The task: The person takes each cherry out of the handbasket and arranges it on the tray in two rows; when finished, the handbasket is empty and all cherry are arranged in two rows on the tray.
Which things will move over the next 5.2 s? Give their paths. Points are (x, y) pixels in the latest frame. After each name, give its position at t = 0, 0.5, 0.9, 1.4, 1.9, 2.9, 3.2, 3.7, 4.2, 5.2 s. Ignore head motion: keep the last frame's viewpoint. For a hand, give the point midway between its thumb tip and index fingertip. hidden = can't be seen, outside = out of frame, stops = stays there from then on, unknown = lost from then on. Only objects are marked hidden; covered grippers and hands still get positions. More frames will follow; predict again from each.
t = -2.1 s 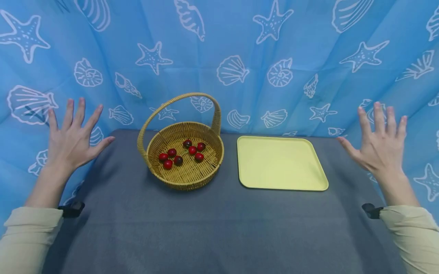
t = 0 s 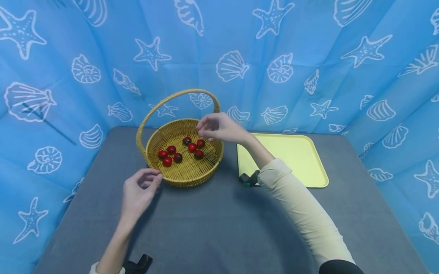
red cherry: (192, 147) (192, 147) (192, 147) (192, 147) (191, 148) (190, 150) (191, 151) (190, 143) (212, 135) (252, 132)
right hand: (203, 133) (183, 127) (185, 128) (190, 139) (195, 153) (193, 151) (193, 151) (193, 144) (215, 136) (255, 133)

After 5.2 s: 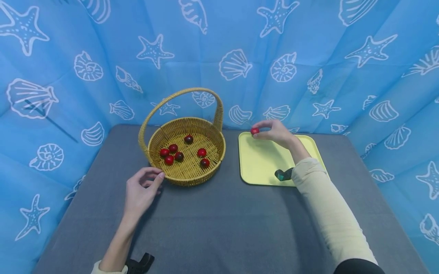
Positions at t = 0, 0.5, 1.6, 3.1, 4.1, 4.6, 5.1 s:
right hand: (257, 132) (255, 139) (256, 130) (199, 136) (194, 139) (200, 148) (202, 154)

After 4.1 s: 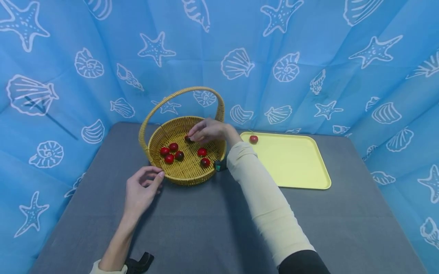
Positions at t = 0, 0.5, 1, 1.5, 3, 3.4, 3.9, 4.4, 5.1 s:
red cherry: (202, 152) (202, 152) (198, 153) (199, 159) (205, 144) (234, 134) (264, 131) (274, 138) (275, 140)
right hand: (195, 138) (200, 148) (202, 154) (203, 158) (206, 147) (236, 137) (265, 132) (277, 139) (280, 137)

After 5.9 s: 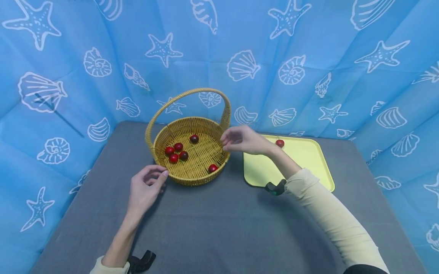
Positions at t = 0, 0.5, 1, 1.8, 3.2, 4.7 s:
red cherry: (213, 168) (213, 168) (206, 169) (202, 167) (279, 135) (297, 141)
right hand: (227, 146) (209, 162) (208, 170) (204, 167) (280, 136) (298, 142)

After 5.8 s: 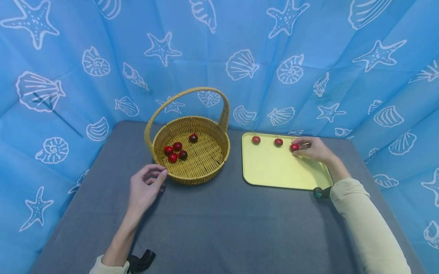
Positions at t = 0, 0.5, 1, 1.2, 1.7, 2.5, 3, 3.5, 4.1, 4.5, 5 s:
right hand: (297, 149) (298, 148) (294, 140) (287, 139) (280, 143) (276, 140) (261, 140) (259, 144) (248, 133) (224, 133) (199, 125)

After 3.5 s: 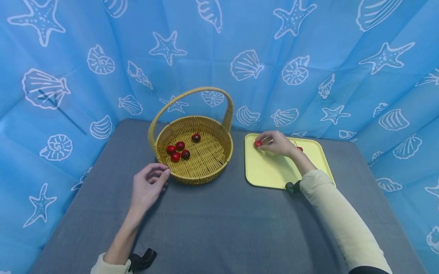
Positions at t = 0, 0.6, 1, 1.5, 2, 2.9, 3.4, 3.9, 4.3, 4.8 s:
dark purple cherry: (196, 138) (196, 138) (196, 138) (196, 138) (196, 138) (195, 139) (196, 140) (194, 134) (207, 128) (255, 122)
right hand: (262, 145) (252, 133) (227, 133) (202, 125) (198, 120) (199, 140) (199, 140) (197, 135) (210, 130) (259, 125)

